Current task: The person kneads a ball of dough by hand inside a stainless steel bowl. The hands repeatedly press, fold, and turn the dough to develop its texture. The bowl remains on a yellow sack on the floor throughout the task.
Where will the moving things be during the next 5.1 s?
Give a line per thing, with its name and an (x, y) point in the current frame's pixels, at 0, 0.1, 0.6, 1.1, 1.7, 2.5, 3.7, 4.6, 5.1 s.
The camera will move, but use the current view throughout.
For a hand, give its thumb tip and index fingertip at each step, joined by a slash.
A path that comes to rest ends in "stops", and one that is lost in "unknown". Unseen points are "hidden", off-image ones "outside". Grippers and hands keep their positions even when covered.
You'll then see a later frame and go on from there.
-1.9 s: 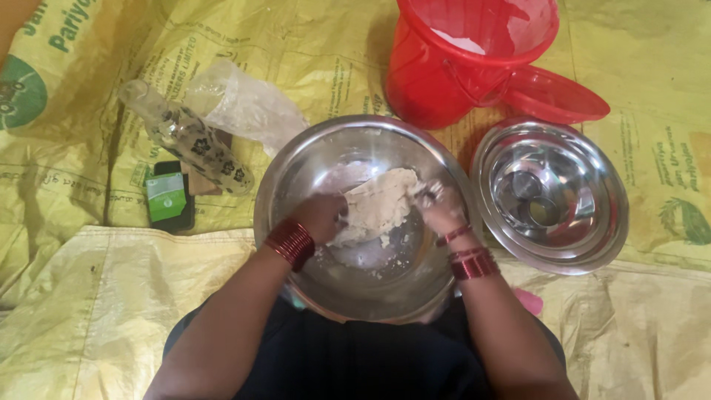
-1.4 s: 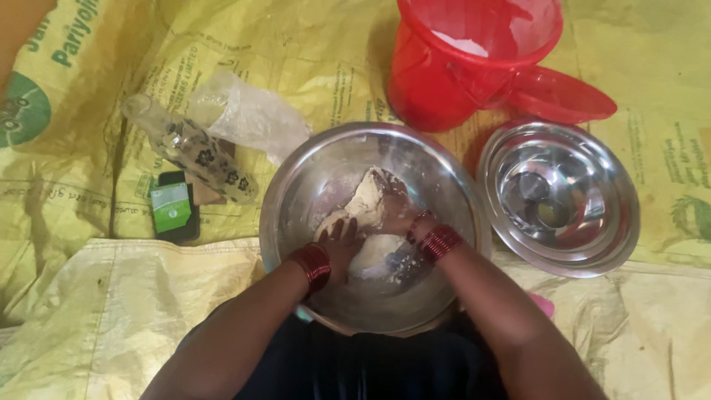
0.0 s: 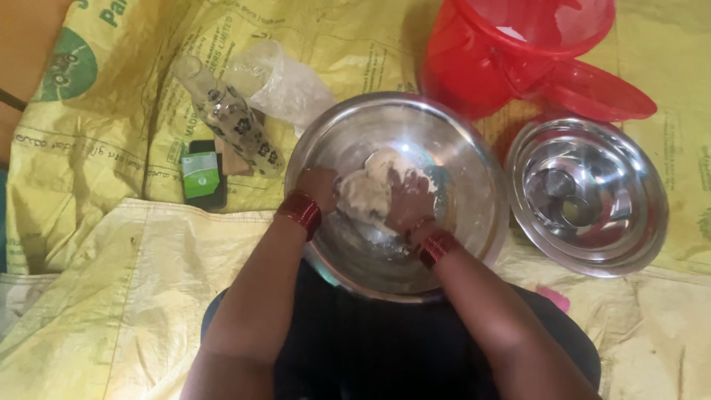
ball of dough: (375, 189) (378, 180) (372, 205) (380, 226) (366, 218) (398, 194) (392, 218) (378, 196) (418, 222)
large steel mixing bowl: (396, 197) (396, 197) (396, 197) (396, 197) (396, 197) (396, 197) (406, 213) (413, 202) (409, 192)
left hand: (338, 191)/(338, 181) (340, 188)/(336, 175) (352, 165)/(339, 148) (372, 201)/(371, 181) (345, 233)/(374, 188) (380, 210)/(382, 157) (326, 161)/(306, 156) (326, 151)/(302, 153) (324, 158)/(298, 154)
right hand: (370, 213)/(393, 164) (372, 195)/(398, 159) (362, 243)/(373, 198) (392, 207)/(395, 175) (368, 240)/(374, 200) (397, 214)/(411, 175) (356, 224)/(345, 192) (353, 249)/(339, 219) (449, 245)/(452, 245)

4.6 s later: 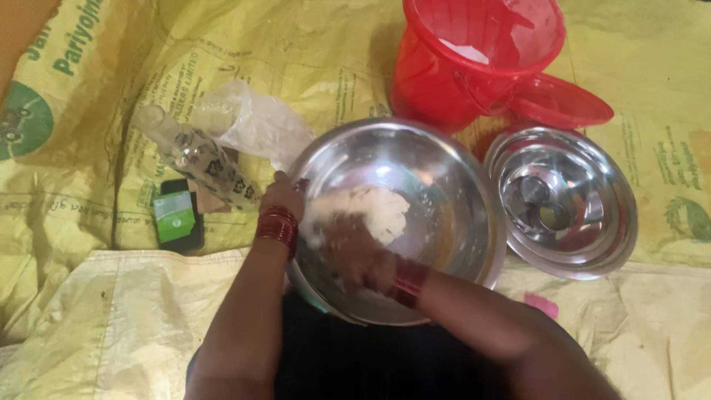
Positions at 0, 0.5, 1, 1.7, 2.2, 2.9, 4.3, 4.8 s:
ball of dough: (362, 217) (404, 238) (416, 235) (354, 180) (380, 234) (385, 247) (367, 218) (362, 247)
large steel mixing bowl: (392, 221) (386, 211) (389, 211) (390, 202) (386, 203) (391, 214) (387, 226) (389, 224)
left hand: (306, 179)/(283, 184) (305, 186)/(279, 185) (310, 210)/(280, 184) (305, 191)/(280, 182) (305, 196)/(279, 186) (309, 202)/(283, 186) stops
right hand: (343, 272)/(326, 244) (437, 257)/(440, 257) (392, 243)/(405, 207) (326, 199)/(321, 177) (412, 272)/(396, 261) (360, 288)/(346, 260) (372, 160)/(374, 159) (359, 297)/(333, 278)

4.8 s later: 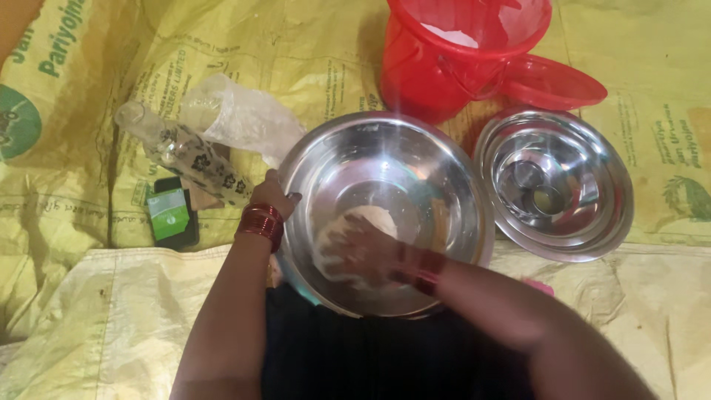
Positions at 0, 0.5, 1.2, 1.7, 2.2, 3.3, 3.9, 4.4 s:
ball of dough: (355, 239) (397, 191) (380, 230) (397, 228) (394, 197) (376, 185) (367, 196) (376, 234)
large steel mixing bowl: (382, 214) (380, 208) (385, 210) (390, 206) (377, 196) (378, 224) (381, 208) (378, 224)
right hand: (354, 288)/(327, 270) (414, 186)/(422, 163) (408, 264)/(396, 250) (385, 221)/(388, 210) (386, 167)/(395, 152) (369, 236)/(356, 204) (349, 176)/(363, 156) (368, 281)/(358, 229)

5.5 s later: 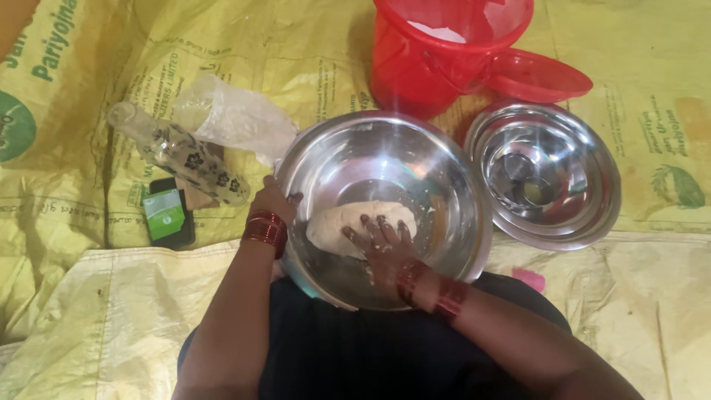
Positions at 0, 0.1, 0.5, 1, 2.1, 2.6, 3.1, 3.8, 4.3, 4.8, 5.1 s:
ball of dough: (361, 228) (362, 230) (363, 230) (362, 227) (366, 178) (367, 194) (366, 221) (360, 217) (366, 211) (362, 208) (357, 210)
large steel mixing bowl: (382, 210) (363, 203) stops
left hand: (300, 195)/(272, 183) (309, 189)/(277, 157) (370, 246)/(360, 197) (353, 247)/(354, 194) (349, 232)/(363, 183) (346, 200)/(338, 172) (352, 252)/(357, 209) (350, 252)/(357, 231) (348, 227)/(350, 198) (364, 242)/(373, 211) (362, 243)/(363, 215)
right hand: (358, 264)/(343, 224) (369, 257)/(359, 224) (367, 233)/(365, 204) (366, 240)/(373, 207) (389, 222)/(373, 190) (362, 177)/(364, 165) (378, 266)/(373, 225) (368, 178)/(358, 170) (394, 253)/(378, 231) (417, 212)/(412, 201) (412, 191)/(406, 184)

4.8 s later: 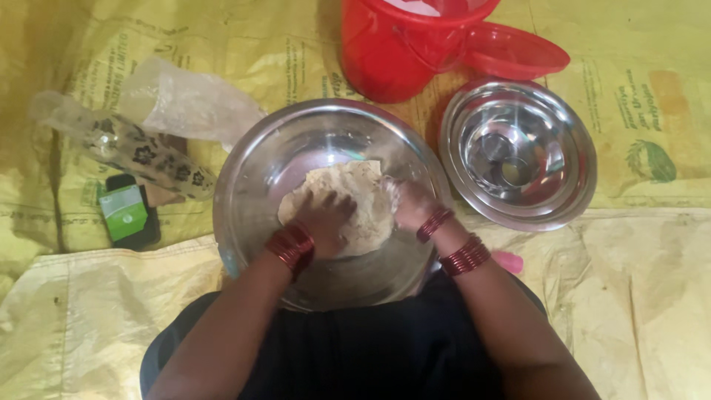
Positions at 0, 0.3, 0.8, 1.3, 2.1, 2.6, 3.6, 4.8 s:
ball of dough: (340, 207) (333, 210) (325, 213) (339, 211) (338, 212) (338, 219) (338, 219) (333, 205)
left hand: (342, 243)/(351, 210) (341, 244)/(341, 214) (318, 238)/(319, 217) (305, 216)/(310, 192) (301, 201)/(298, 179) (297, 180)/(288, 166) (274, 170)/(275, 157) (282, 185)/(278, 178)
right hand: (397, 207)/(391, 195) (389, 187)/(384, 179) (504, 161)/(512, 161) (493, 171)/(503, 168) (531, 166)/(533, 162) (385, 190)/(363, 168) (379, 164)/(354, 160) (317, 232)/(316, 209)

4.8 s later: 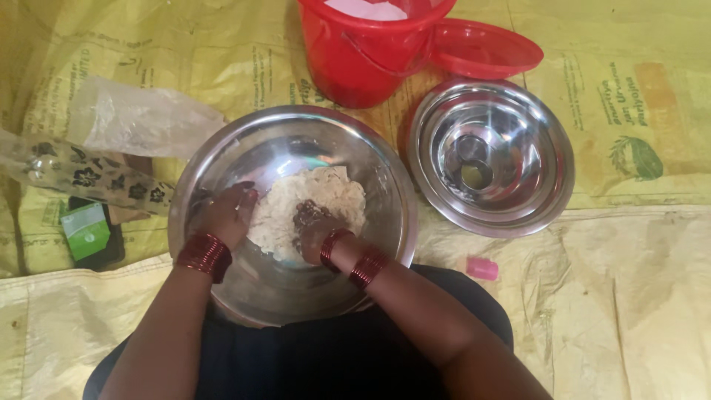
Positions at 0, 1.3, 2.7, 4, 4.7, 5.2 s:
ball of dough: (308, 213) (312, 221) (301, 220) (321, 219) (314, 228) (310, 210)
left hand: (253, 194)/(250, 188) (263, 229)/(256, 208) (252, 233)/(247, 212) (298, 253)/(278, 186) (296, 210)/(287, 196) (308, 231)/(309, 191)
right hand: (294, 240)/(293, 217) (434, 125)/(434, 122) (500, 153)/(494, 159) (328, 223)/(328, 175) (323, 208)/(322, 188) (335, 234)/(318, 191)

